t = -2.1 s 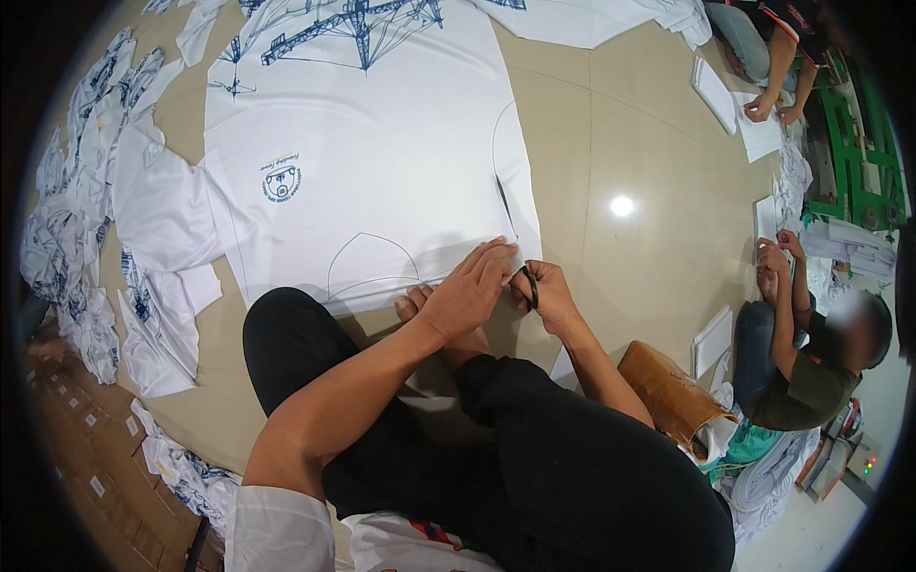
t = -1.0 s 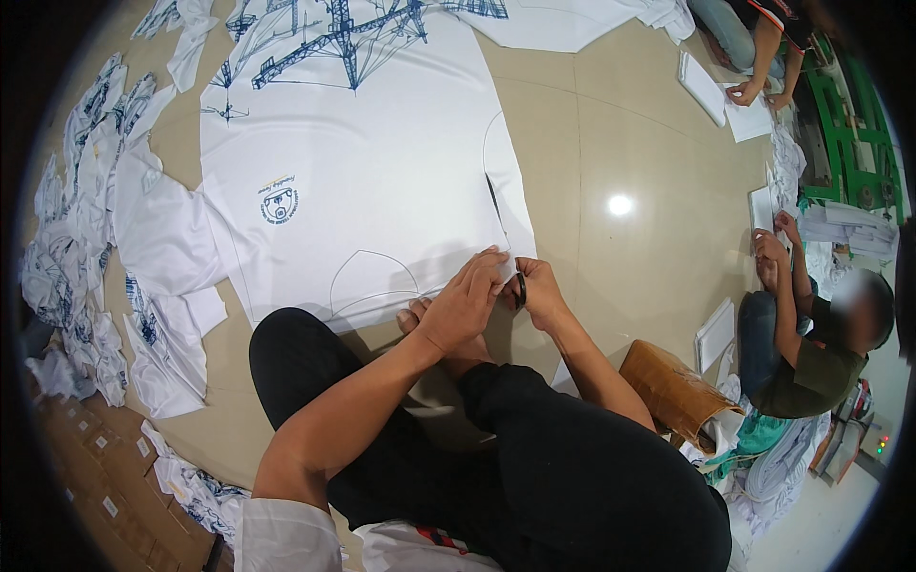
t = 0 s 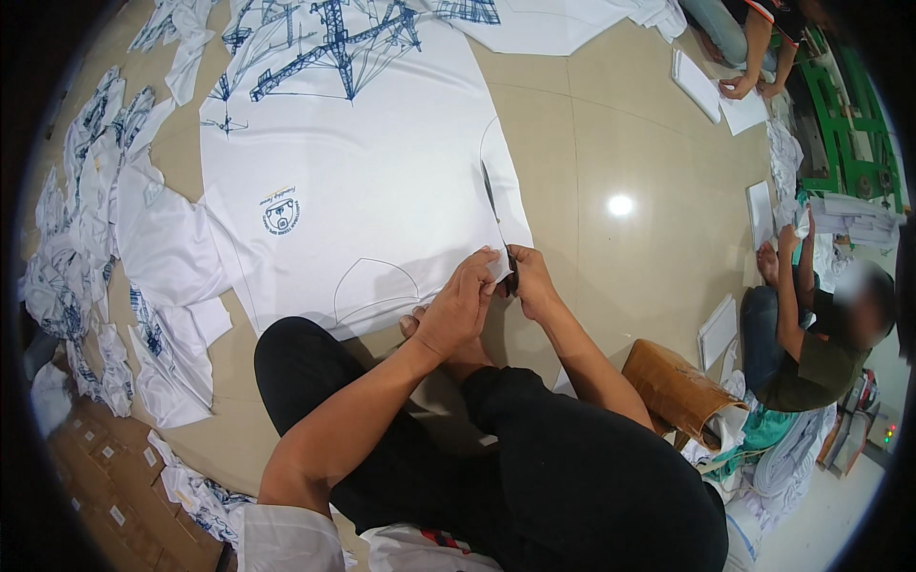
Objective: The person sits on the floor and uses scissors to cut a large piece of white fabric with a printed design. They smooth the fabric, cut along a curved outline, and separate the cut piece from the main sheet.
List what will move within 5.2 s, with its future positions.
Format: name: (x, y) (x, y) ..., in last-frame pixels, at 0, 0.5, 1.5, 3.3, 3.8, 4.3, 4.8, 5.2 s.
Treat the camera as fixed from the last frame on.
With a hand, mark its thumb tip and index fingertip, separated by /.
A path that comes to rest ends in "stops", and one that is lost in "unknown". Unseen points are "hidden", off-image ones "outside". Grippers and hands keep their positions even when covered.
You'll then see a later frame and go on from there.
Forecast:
black scissors: (510, 262) (509, 264) (501, 245) (488, 207) (484, 201) (481, 192) (480, 183) (481, 171)
left hand: (489, 283)/(488, 276) (489, 283)/(488, 275) (484, 288)/(482, 280) (467, 277)/(464, 266) (463, 275)/(462, 265) (458, 273)/(455, 263) stops
right hand: (499, 256)/(498, 265) (496, 259)/(491, 264) (487, 247)/(483, 253) (471, 209)/(468, 220) (465, 214)/(462, 219) (460, 215)/(455, 220) (463, 194)/(456, 208) (459, 193)/(453, 205)

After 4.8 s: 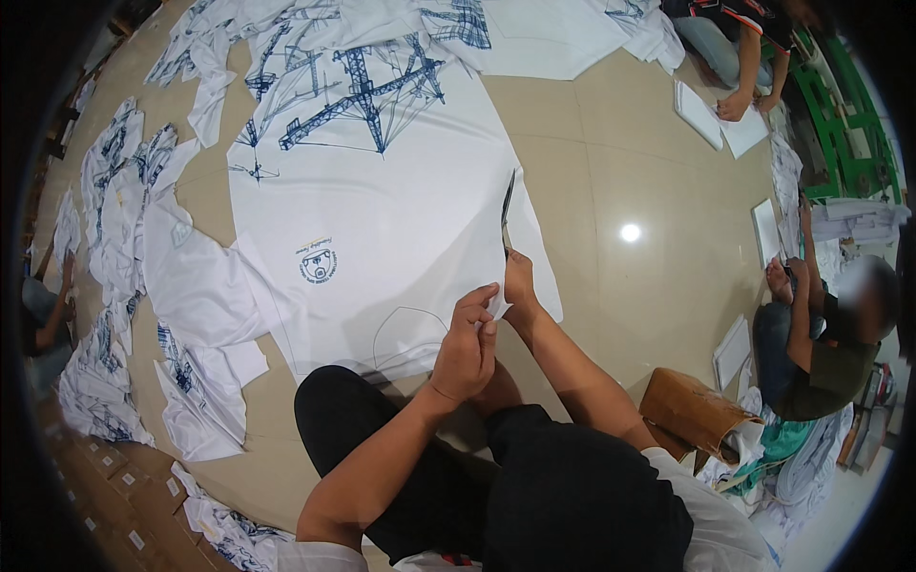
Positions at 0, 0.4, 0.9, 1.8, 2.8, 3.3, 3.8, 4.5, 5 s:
black scissors: (505, 232) (506, 220) (502, 221) (498, 214) (499, 207) stops
left hand: (491, 321)/(488, 312) (490, 319)/(487, 310) (482, 315)/(479, 307) (479, 316)/(476, 307) stops
right hand: (491, 242)/(484, 256) (486, 242)/(481, 253) (488, 233)/(488, 251) (484, 221)/(474, 236) (483, 212)/(472, 220) (483, 210)/(473, 219) (481, 210)/(471, 219) (478, 209)/(467, 220) (485, 207)/(482, 221)

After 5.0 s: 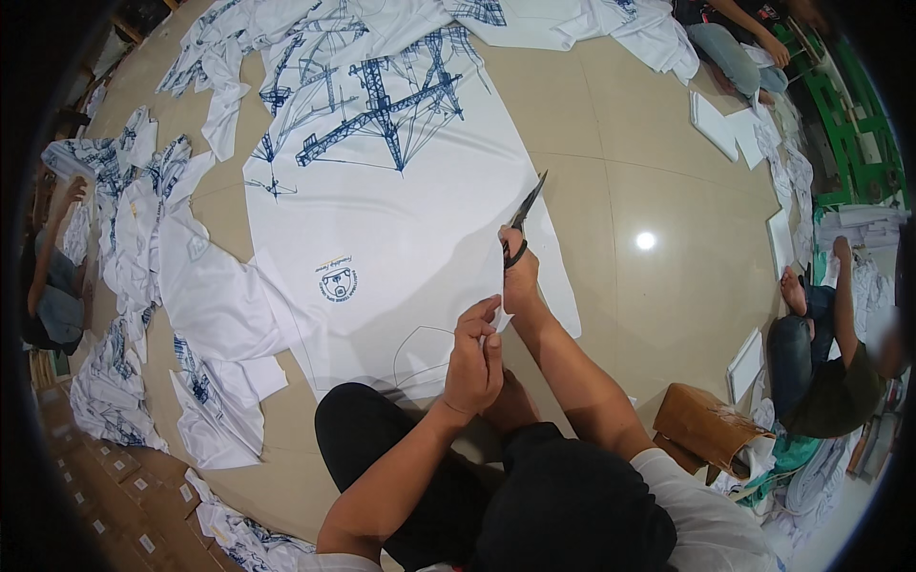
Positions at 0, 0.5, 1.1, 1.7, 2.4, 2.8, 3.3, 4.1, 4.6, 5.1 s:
white shirt panel with blue crane print: (401, 232) (402, 232) (403, 233) (403, 232) (398, 230) (413, 226) (428, 223) (450, 195) (465, 232) (425, 239)
black scissors: (518, 220) (519, 221) (520, 225) (588, 284) (628, 390) (627, 377) (615, 384) (640, 392) stops
curved white fabric scrap: (555, 273) (555, 273) (555, 273) (559, 270) (629, 378) (653, 383) stops
left hand: (495, 335)/(492, 325) (496, 334)/(492, 325) (495, 334)/(492, 325) (540, 347)/(538, 336) (504, 314)/(487, 271) (507, 327)/(490, 270) (557, 315)/(531, 262) (367, 288)/(330, 265) (301, 308)/(280, 311) (196, 296)/(214, 284)
right hand: (504, 227)/(501, 240) (502, 229)/(506, 242) (502, 230)/(505, 243) (572, 297)/(577, 316) (616, 398)/(625, 408) (607, 387)/(624, 396) (592, 404)/(604, 401) (610, 244)/(602, 239) (570, 290)/(599, 272) (596, 154)/(589, 152)

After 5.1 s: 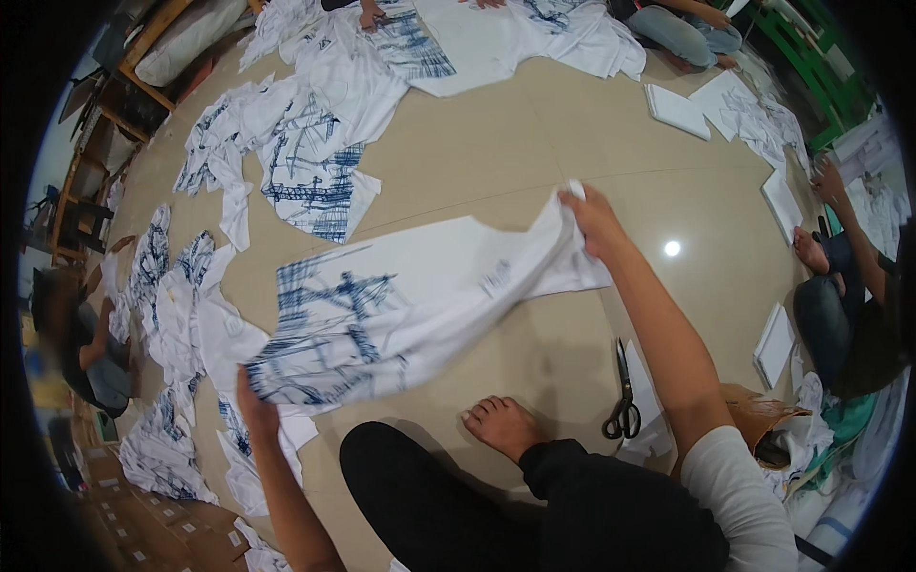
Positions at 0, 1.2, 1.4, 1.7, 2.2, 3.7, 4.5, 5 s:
white shirt panel with blue crane print: (422, 300) (406, 308) (397, 322) (402, 322) (423, 328) stops
black scissors: (625, 398) (625, 398) (625, 398) (625, 398) (625, 398) (625, 398) (622, 390) (582, 381)
left hand: (237, 371)/(251, 361) (290, 515)/(295, 495) (338, 508)/(331, 493) (334, 501)/(320, 493) (363, 546)/(357, 531) (489, 346)/(476, 311) (537, 363)/(535, 355) (538, 362)/(536, 355)
right hand: (559, 188)/(555, 188) (550, 188)/(556, 177) (545, 213)/(559, 195) (501, 340)/(498, 321) (575, 332)/(575, 325) (609, 367)/(613, 357) (623, 428)/(634, 418) (604, 409)/(617, 415)

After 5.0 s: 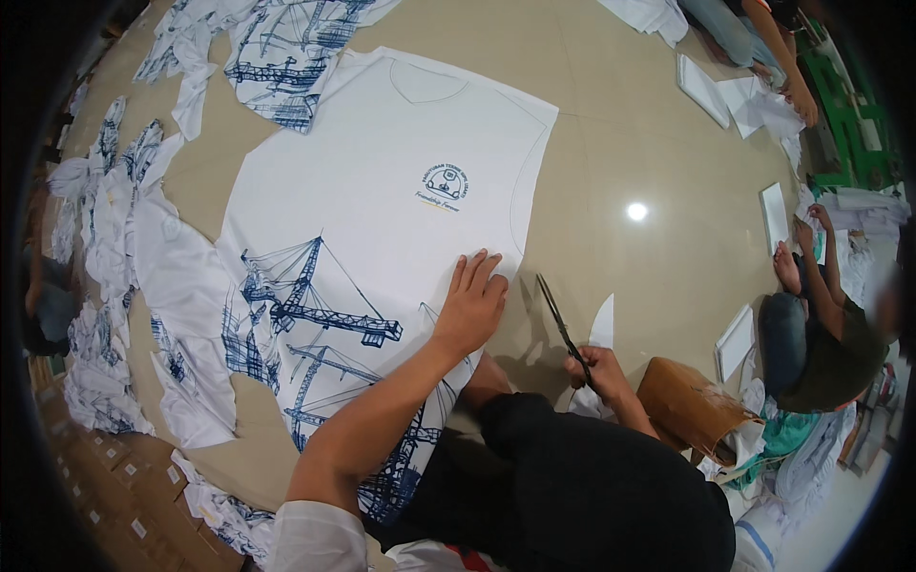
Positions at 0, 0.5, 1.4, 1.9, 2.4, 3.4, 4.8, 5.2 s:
black scissors: (564, 332) (551, 295) (545, 293) (545, 292) (545, 294) (540, 292) stops
right hand: (564, 360)/(574, 369) (556, 324)/(565, 332) (550, 323)/(562, 331) (551, 323)/(563, 331) (549, 324)/(560, 332) (540, 322)/(552, 333) (530, 315)/(538, 324) (527, 318)/(535, 328)

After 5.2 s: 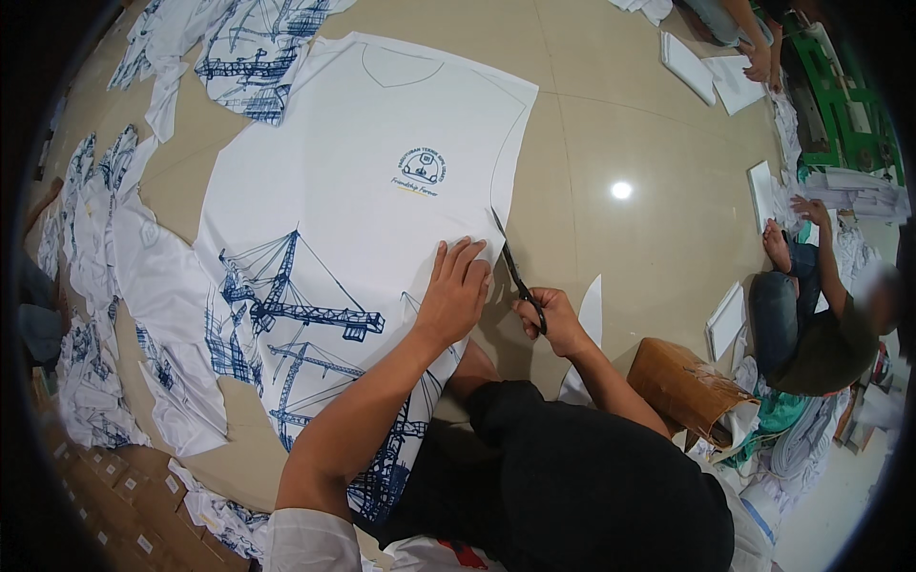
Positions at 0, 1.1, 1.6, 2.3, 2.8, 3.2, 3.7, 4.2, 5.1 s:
black scissors: (517, 276) (503, 260) (500, 263) (497, 257) (495, 255) (492, 256) (488, 255) stops
left hand: (486, 278)/(483, 268) (483, 277)/(480, 270) (482, 276)/(479, 269) (476, 275)/(476, 261) (475, 273)/(473, 255) (475, 272)/(473, 253) (471, 268)/(468, 259) stops
right hand: (513, 302)/(522, 313) (497, 285)/(504, 297) (494, 288)/(498, 299) (488, 274)/(489, 287) (485, 269)/(483, 280) (481, 268)/(480, 280) (477, 268)/(477, 280) (474, 263)/(472, 277) (470, 253)/(465, 261)

